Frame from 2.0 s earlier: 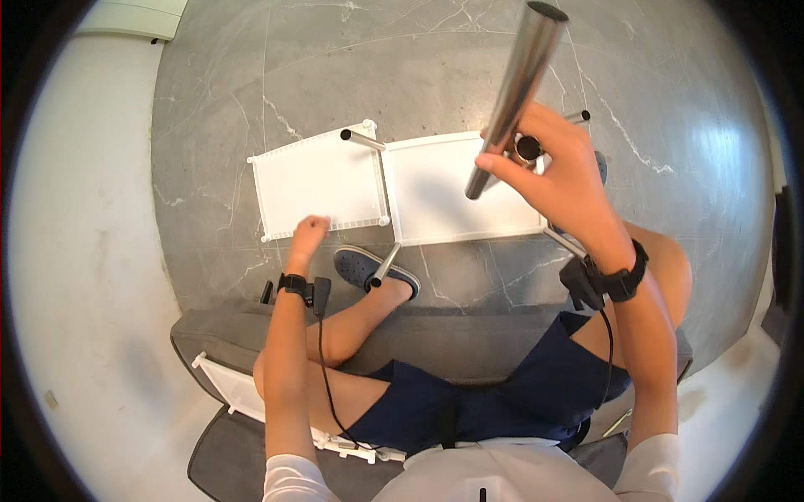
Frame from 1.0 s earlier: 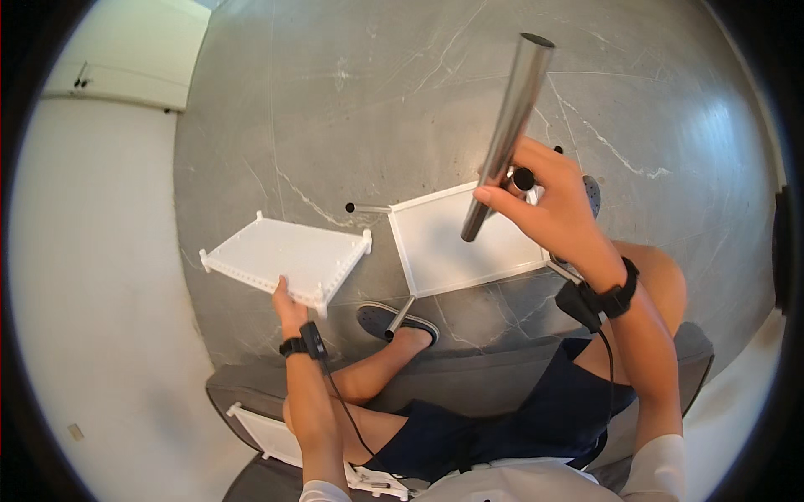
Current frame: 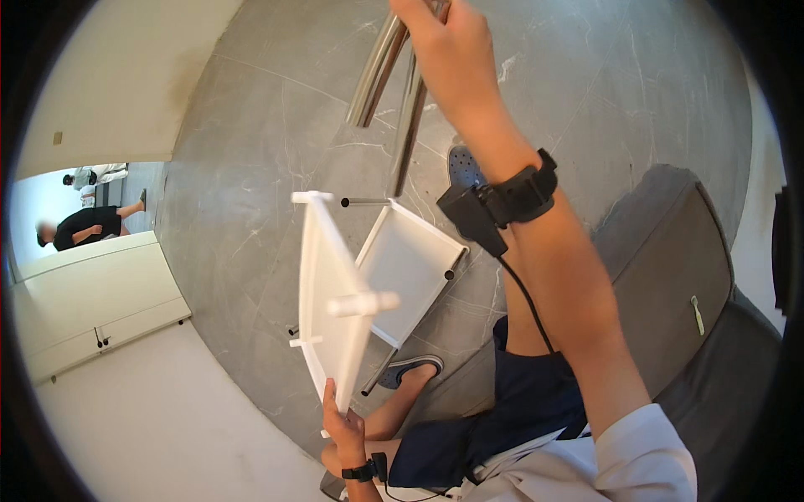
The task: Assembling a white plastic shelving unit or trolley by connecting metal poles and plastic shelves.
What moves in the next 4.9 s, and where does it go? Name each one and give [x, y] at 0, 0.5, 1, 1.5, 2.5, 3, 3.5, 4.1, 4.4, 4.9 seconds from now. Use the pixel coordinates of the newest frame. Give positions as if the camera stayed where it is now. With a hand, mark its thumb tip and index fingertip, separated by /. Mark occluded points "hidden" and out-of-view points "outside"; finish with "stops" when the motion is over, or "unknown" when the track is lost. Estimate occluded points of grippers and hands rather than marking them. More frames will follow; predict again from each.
white plastic shelf tray: [333, 301] [329, 314] [344, 311] [356, 305] [359, 297] [371, 316] [379, 308] [378, 305] stops
shiny metal pole: [387, 44] [360, 53] [367, 59] [356, 61] [328, 169] [369, 207] [389, 200] [377, 197] [381, 196] [382, 183]
shiny metal pole: [410, 107] [382, 121] [382, 134] [371, 142] [378, 205] [453, 265] [479, 248] [475, 244] [480, 233] [480, 217]
left hand: [341, 404]/[329, 384] [334, 405]/[324, 386] [337, 400]/[335, 380] [354, 387]/[357, 375] [368, 383]/[348, 369] [345, 381]/[343, 375] [358, 377]/[355, 370] [357, 375]/[353, 368] [363, 383]/[364, 369] [386, 400]/[386, 385]
right hand: outside/[406, 21] outside/[388, 35] outside/[393, 34] outside/[380, 35] [291, 123]/[307, 129] [389, 231]/[396, 221] [404, 219]/[411, 208] [402, 218]/[406, 207] [407, 214]/[409, 201] [407, 203]/[410, 190]

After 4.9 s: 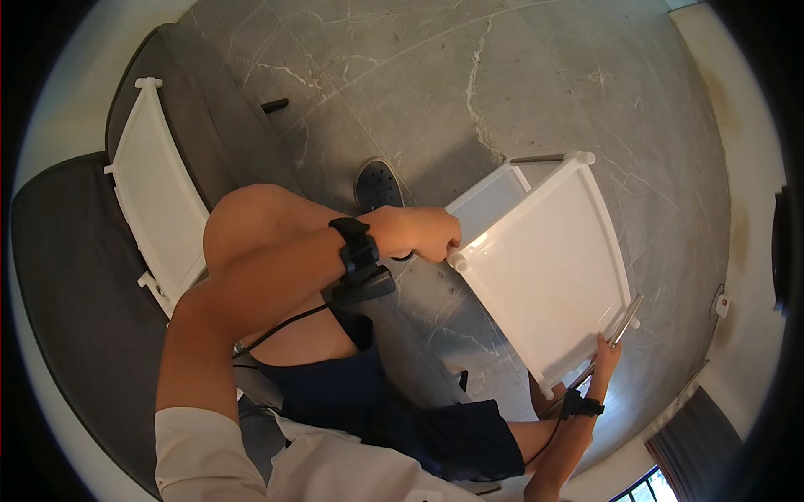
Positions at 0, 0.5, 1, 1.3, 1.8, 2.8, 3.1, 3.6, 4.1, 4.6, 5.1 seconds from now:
white plastic shelf tray: [550, 271] [542, 266] [535, 255] [561, 270] [583, 263] [574, 273] [568, 239] [562, 249] [544, 269] stops
shiny metal pole: [621, 329] [620, 324] [622, 315] [670, 330] [673, 367] [665, 366] [685, 385] [686, 362] [661, 339] [665, 309] [684, 196]
shiny metal pole: [575, 383] [573, 380] [579, 362] hidden hidden [621, 369] [662, 371] [656, 352] [609, 359] [620, 339] [673, 334]
left hand: [427, 252]/[447, 250] [431, 253]/[449, 247] [526, 201]/[541, 186] [564, 337]/[578, 325] [553, 346]/[562, 346] [556, 354]/[568, 350] [556, 330]/[562, 322] [547, 339]/[557, 333] [558, 349]/[563, 330] [590, 336]/[590, 321] [630, 242]/[631, 225]
right hand: [600, 332]/[605, 339] [601, 329]/[606, 336] [599, 324]/[602, 325] [647, 335]/[651, 330] [661, 361]/[660, 357] [663, 360]/[655, 355] [674, 378]/[666, 373] [670, 356]/[662, 351] [661, 328]/[646, 320] [659, 294]/[645, 290] [689, 334]/[669, 331]

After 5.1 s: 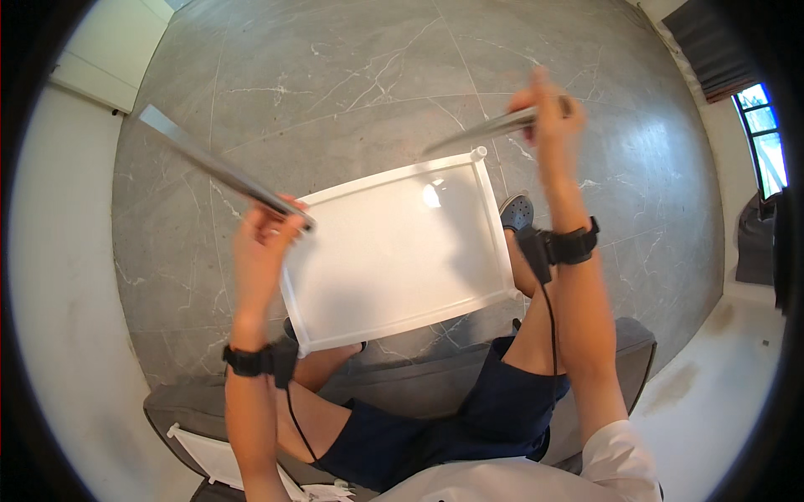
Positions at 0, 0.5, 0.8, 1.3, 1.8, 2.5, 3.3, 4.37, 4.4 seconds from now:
white plastic shelf tray: [211, 457] [211, 457] [211, 457] [211, 457] [211, 457] [211, 457] [211, 457] outside outside
shiny metal pole: [226, 172] [201, 193] [199, 197] [207, 214] [218, 214] [209, 299] stops
shiny metal pole: [496, 127] [509, 126] [509, 125] [513, 120] [510, 126] [506, 220] stops
left hand: [302, 225]/[297, 207] [254, 215]/[246, 208] [252, 213]/[243, 206] [254, 219]/[246, 212] [261, 224]/[254, 219] [240, 431]/[231, 416] [336, 489]/[338, 495] [300, 492]/[304, 485] [298, 492]/[302, 485]
right hand: [521, 78]/[509, 118] [543, 77]/[548, 114] [536, 79]/[543, 111] [508, 102]/[512, 122] [502, 103]/[509, 120] [523, 172]/[534, 166] [497, 212]/[494, 204] [476, 238]/[472, 231] [481, 236]/[477, 229]

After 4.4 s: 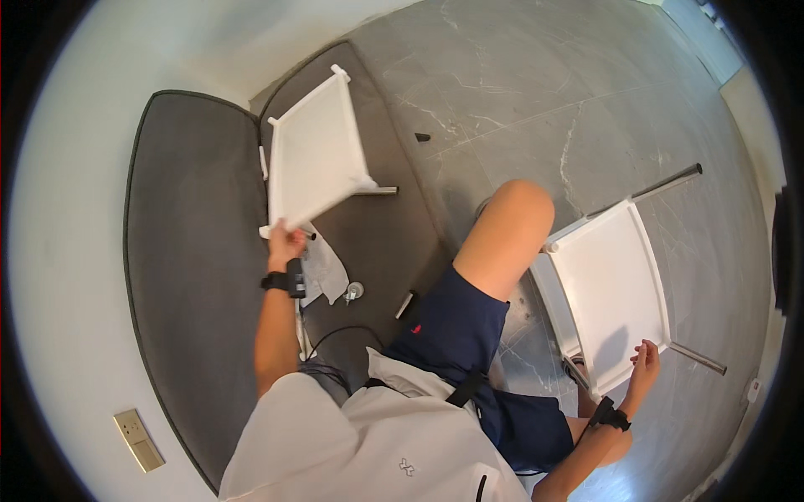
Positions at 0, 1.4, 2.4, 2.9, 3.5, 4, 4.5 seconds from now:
white plastic shelf tray: [317, 153] [342, 144] [325, 114] [331, 155] [334, 145] [348, 148] [348, 148]
shiny metal pole: [372, 191] [372, 191] [372, 191] [372, 191] [375, 207] [368, 220] [372, 214]
shiny metal pole: [331, 214] [331, 214] [331, 214] [342, 231] [340, 249] [339, 266] [350, 265]
left hand: [295, 217]/[305, 220] [295, 216]/[294, 208] [288, 171]/[269, 165] [324, 209]/[320, 212] [343, 193]/[340, 200] [339, 234]/[341, 234] [342, 223]/[329, 223]
right hand: [647, 355]/[647, 351] [637, 343]/[636, 339] [637, 350]/[634, 346] [635, 359]/[633, 356] [635, 351]/[632, 348] [638, 346]/[636, 342] [637, 342]/[636, 336]

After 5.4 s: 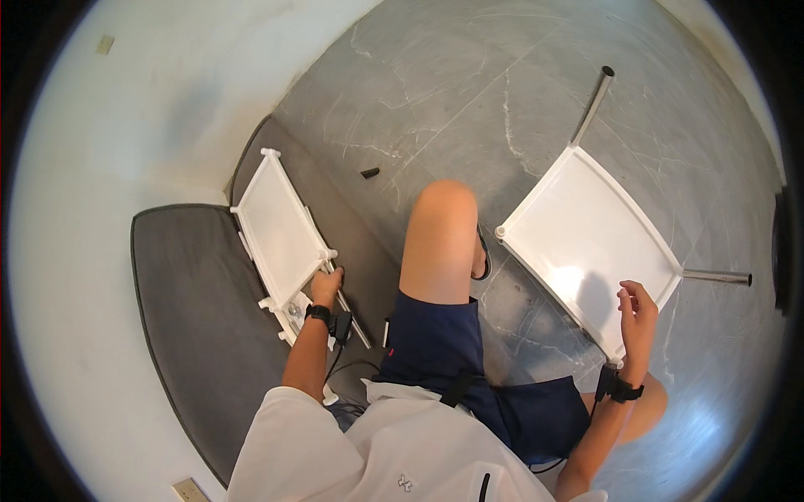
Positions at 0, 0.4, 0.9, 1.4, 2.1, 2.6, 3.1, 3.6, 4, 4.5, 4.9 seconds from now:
white plastic shelf tray: [280, 230] [280, 230] [280, 230] [280, 230] [280, 230] [280, 230] [280, 230] [280, 230] [294, 223] [262, 175] [482, 58]
shiny metal pole: [322, 248] [348, 314] [725, 241] [666, 190] [490, 149] [499, 204] [477, 192] [519, 204] stops
shiny metal pole: [352, 316] [312, 387] [522, 344] [653, 327] [647, 367] [650, 369] [649, 357] [655, 372] stops
left hand: [336, 272]/[323, 275] [333, 330]/[334, 336] [488, 321]/[508, 287] [594, 244]/[594, 240] [492, 189]/[490, 182] [500, 218]/[501, 207] [483, 215]/[480, 206] [394, 228]/[400, 220] [312, 249]/[322, 247] [265, 240]/[259, 232] [314, 164]/[318, 131]
right hand: [625, 290]/[623, 284] [635, 297]/[634, 290] [555, 347]/[554, 320] [628, 328]/[632, 326] [642, 358]/[645, 359] [643, 359]/[646, 362] [639, 350]/[645, 350] [628, 384]/[633, 389] [611, 377]/[621, 364] [592, 368]/[601, 353] [690, 412]/[728, 396]

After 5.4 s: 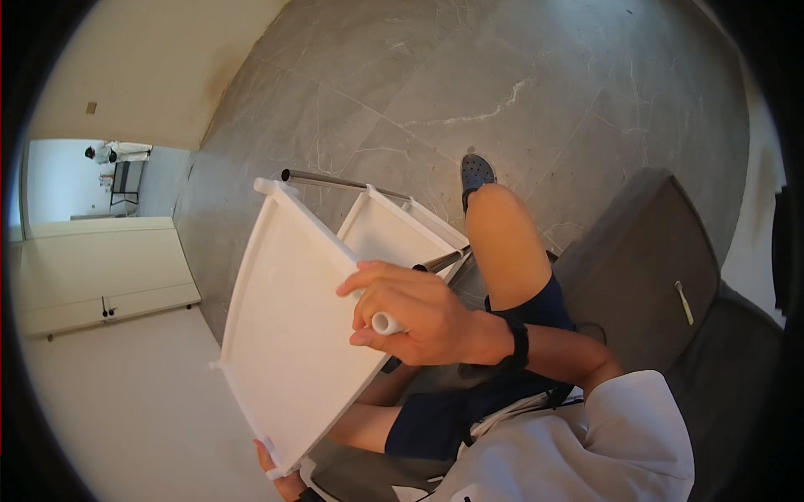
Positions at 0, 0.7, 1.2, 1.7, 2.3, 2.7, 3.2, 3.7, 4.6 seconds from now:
white plastic shelf tray: [299, 329] [284, 297] [295, 299] [300, 308] [284, 348] [281, 365] [273, 399] [286, 396] [287, 379]
left hand: [256, 443]/[262, 423] [237, 417]/[254, 398] [238, 410]/[256, 391] [252, 411]/[262, 394] [260, 401]/[272, 384] [286, 430]/[288, 403] [314, 419]/[304, 408] [335, 414]/[323, 408] [331, 413]/[324, 411]
right hand: [358, 337]/[378, 320] [337, 303]/[356, 280] [363, 293]/[356, 276] [376, 274]/[344, 274] [413, 260]/[395, 231] [417, 263]/[399, 234] [437, 271]/[410, 238] [459, 243]/[429, 210] [474, 236]/[446, 226]

